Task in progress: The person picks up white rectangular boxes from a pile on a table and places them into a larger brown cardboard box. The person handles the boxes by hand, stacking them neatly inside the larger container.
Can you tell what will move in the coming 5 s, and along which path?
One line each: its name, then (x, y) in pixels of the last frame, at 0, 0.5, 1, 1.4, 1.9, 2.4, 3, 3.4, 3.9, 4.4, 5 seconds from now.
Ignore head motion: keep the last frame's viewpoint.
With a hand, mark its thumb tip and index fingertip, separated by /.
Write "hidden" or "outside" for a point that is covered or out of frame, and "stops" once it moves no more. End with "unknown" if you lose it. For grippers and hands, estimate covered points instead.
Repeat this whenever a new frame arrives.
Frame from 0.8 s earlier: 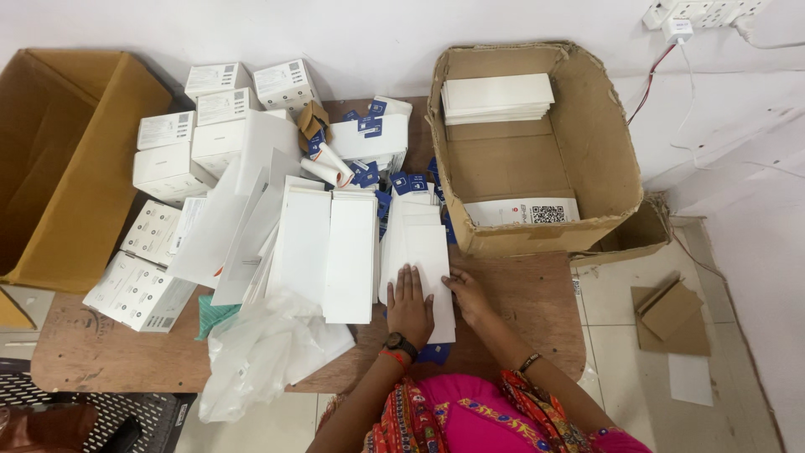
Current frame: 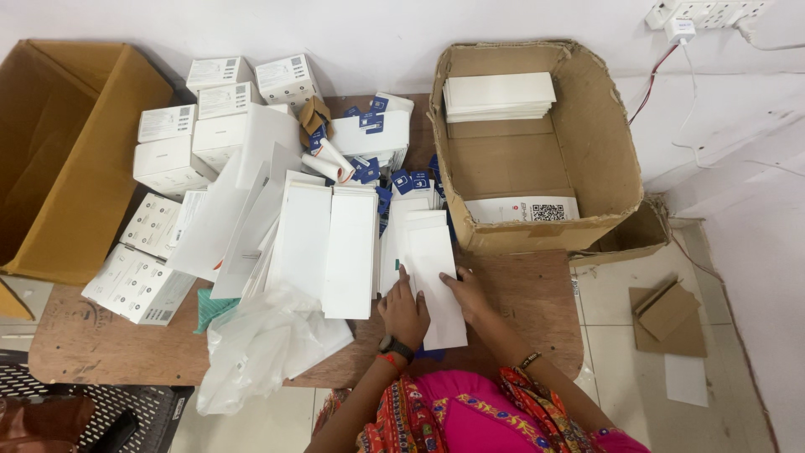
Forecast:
small stack of white envelopes: (435, 281) (434, 283) (433, 285) (434, 285) (434, 286) (427, 290) (428, 294) (432, 295) (509, 286) (512, 263) (518, 138)
left hand: (420, 295)/(400, 268) (425, 300)/(403, 275) (420, 292)/(399, 275) (418, 288)/(404, 278) (421, 295)/(407, 279) (422, 298)/(397, 283) (422, 300)/(395, 292) (422, 306)/(397, 297) (464, 303)/(469, 290) (483, 274)/(476, 263) (491, 224)/(477, 200)
right hand: (441, 274)/(440, 272) (439, 280)/(441, 272) (440, 282)/(441, 274) (441, 281)/(443, 273) (442, 278)/(443, 270) (437, 283)/(439, 275) (432, 288)/(437, 276) (433, 279)/(441, 266) (509, 298)/(504, 275) (513, 290)/(511, 276) (521, 141)/(518, 144)

